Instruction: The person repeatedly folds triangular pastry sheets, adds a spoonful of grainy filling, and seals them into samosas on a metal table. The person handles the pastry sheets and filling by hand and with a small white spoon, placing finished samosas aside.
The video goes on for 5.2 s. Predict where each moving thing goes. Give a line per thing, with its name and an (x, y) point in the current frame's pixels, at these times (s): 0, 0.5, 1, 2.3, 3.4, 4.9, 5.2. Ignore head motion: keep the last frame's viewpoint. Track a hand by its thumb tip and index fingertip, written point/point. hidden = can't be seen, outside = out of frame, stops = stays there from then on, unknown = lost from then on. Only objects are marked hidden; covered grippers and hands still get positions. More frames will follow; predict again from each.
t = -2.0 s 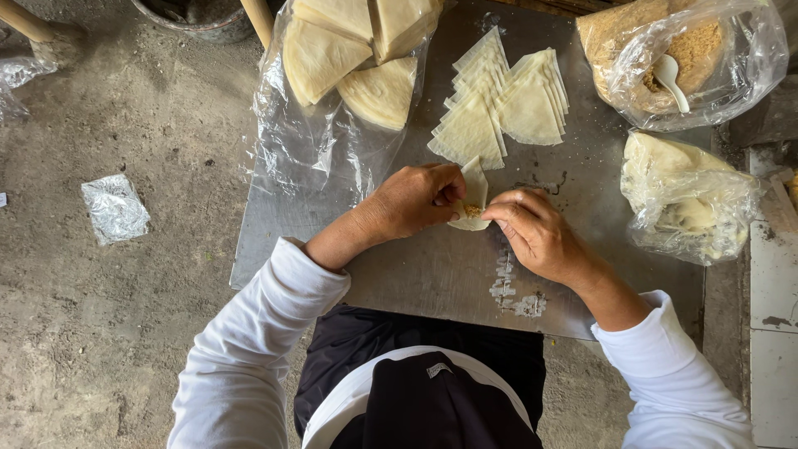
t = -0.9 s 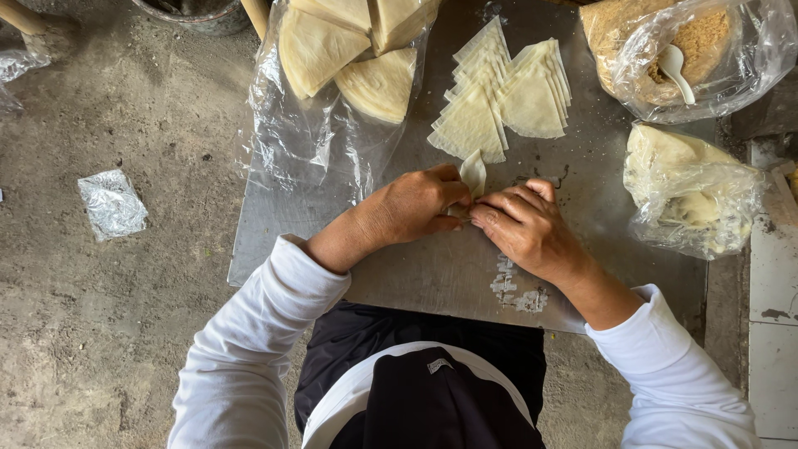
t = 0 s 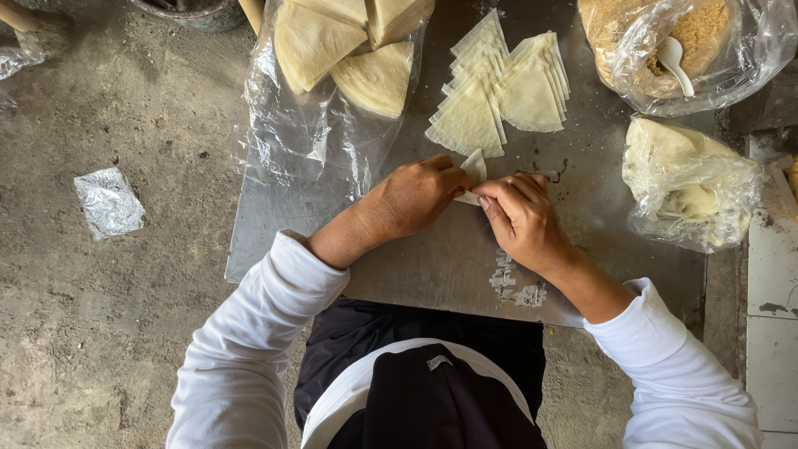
triangular pastry sheet: (473, 178) (473, 179) (472, 173) (473, 169) (472, 163) (790, 331) hidden
left hand: (459, 194)/(461, 187) (460, 185)/(453, 174) (464, 197)/(456, 183) (466, 176)/(458, 166) (462, 169)/(456, 155) (435, 144)/(426, 125) (433, 137)/(424, 127)
right hand: (483, 200)/(481, 194) (478, 197)/(480, 195) (472, 200)/(474, 193) (476, 187)/(480, 176) (483, 180)/(485, 169) (774, 333)/(785, 342) (610, 325)/(613, 322)

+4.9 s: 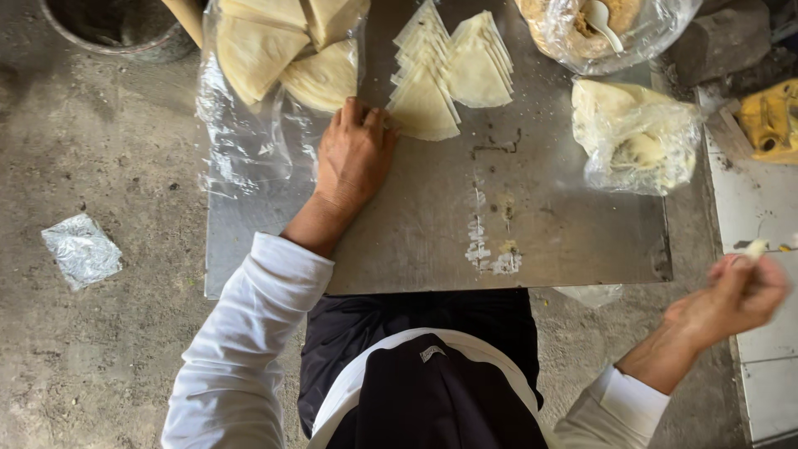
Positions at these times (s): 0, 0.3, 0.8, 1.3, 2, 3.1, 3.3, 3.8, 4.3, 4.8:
triangular pastry sheet: (424, 111) (424, 111) (424, 111) (418, 106) (509, 45) (444, 151) stops
left hand: (395, 130)/(384, 114) (393, 124)/(382, 116) (396, 119)/(386, 114) (398, 117)/(384, 114) (400, 126)/(391, 112) (419, 156)/(409, 141) stops
right hand: (740, 257)/(750, 263) (598, 286)/(600, 283) (729, 261)/(731, 255) (414, 169)/(429, 129) (509, 18)/(512, 16) (605, 47)/(621, 33) (610, 44)/(620, 35) (621, 40)/(621, 37) (624, 37)/(620, 37) (654, 31)/(643, 27)

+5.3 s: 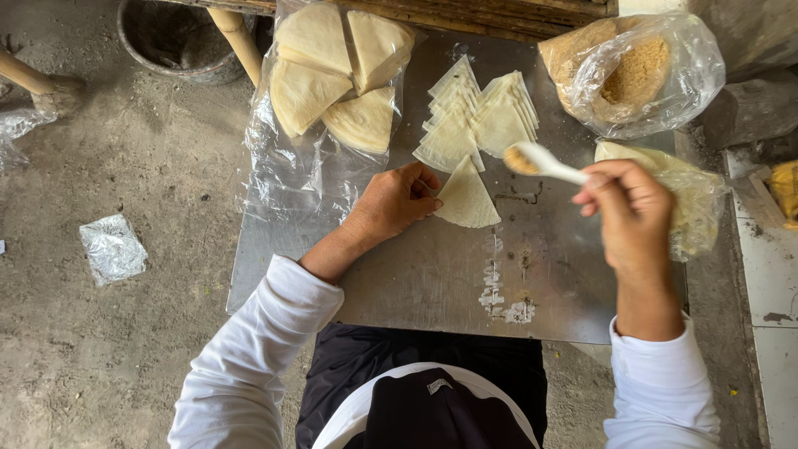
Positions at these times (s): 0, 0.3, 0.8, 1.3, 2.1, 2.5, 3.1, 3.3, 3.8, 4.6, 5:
small white plastic spoon: (544, 163) (484, 195) (479, 200) (483, 201) (616, 89) stops
left hand: (436, 204)/(432, 188) (437, 203)/(431, 189) (437, 204)/(433, 189) (436, 205)/(434, 189) (438, 194)/(439, 183) (444, 201)/(445, 187) (449, 206)/(447, 191) (451, 206)/(449, 191) (451, 210)/(454, 197) (456, 212)/(458, 198) (457, 213)/(460, 196)
right hand: (594, 177)/(587, 175) (527, 202)/(522, 197) (514, 218)/(510, 208) (517, 220)/(516, 215) (584, 144)/(596, 130) (491, 222)/(487, 211) (488, 204)/(482, 202) (482, 207)/(476, 201) (467, 219)/(466, 209) (468, 229)/(469, 209) (466, 229)/(471, 206)

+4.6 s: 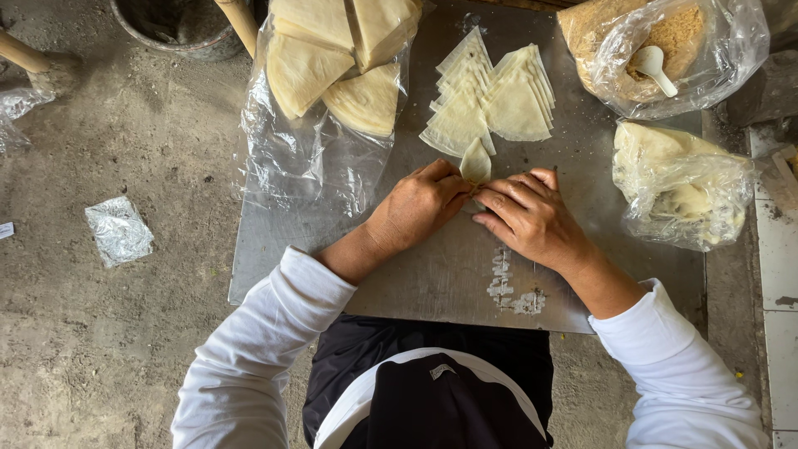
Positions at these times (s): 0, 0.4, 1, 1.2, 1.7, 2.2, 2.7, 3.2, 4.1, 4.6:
left hand: (466, 200)/(467, 185) (466, 200)/(470, 182) (465, 203)/(464, 190) (464, 195)/(462, 183) (469, 195)/(466, 184) (463, 195)/(457, 186) (464, 186)/(459, 177) (464, 177)/(458, 170) (455, 188)/(456, 182) (449, 173)/(455, 158)
right hand: (478, 217)/(479, 197) (475, 218)/(481, 193) (488, 199)/(483, 192) (486, 197)/(483, 187) (476, 206)/(480, 198) (472, 205)/(478, 195) (473, 195)/(478, 187) (477, 187)/(481, 178) (476, 197)/(478, 187) (469, 194)/(473, 148)

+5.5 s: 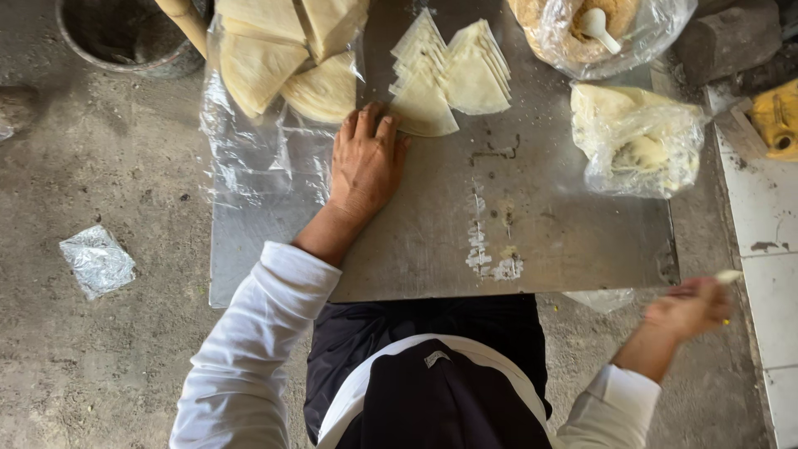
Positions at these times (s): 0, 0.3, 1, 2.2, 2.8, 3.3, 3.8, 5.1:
small white plastic spoon: (598, 30) (598, 30) (598, 30) (598, 30) (598, 30) (599, 30) (610, 31) (464, 157)
triangular pastry sheet: (423, 110) (423, 110) (423, 110) (472, 16) (442, 150) (450, 161) stops
left hand: (406, 140)/(393, 115) (409, 140)/(401, 114) (396, 119)/(384, 112) (404, 128)/(393, 105) (421, 155)/(407, 134) (423, 167)/(416, 147) (425, 169)/(418, 149) (419, 165)/(412, 150)
right hand: (709, 277)/(719, 281) (578, 283)/(578, 286) (778, 254)/(763, 261) outside (441, 184)/(429, 168) (609, 52)/(619, 40) (645, 38)/(636, 34) (501, 175)/(496, 162)

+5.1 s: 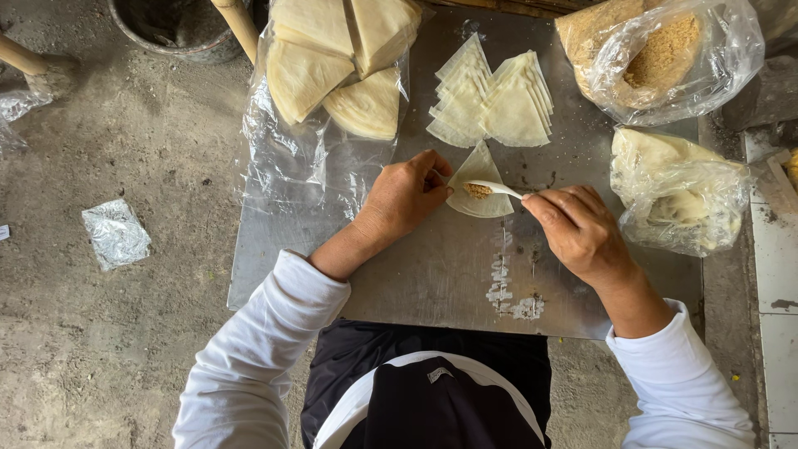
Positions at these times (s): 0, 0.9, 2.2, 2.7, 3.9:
small white plastic spoon: (495, 188) (686, 94) (657, 81) stops
left hand: (448, 190)/(443, 174) (450, 186)/(444, 174) (458, 200)/(462, 181) (460, 202)/(465, 190) (464, 207)/(469, 192)
right hand: (531, 210)/(528, 197) (740, 141)/(725, 137) (491, 210)/(487, 203) (480, 214)/(480, 204) (476, 214)/(479, 200)

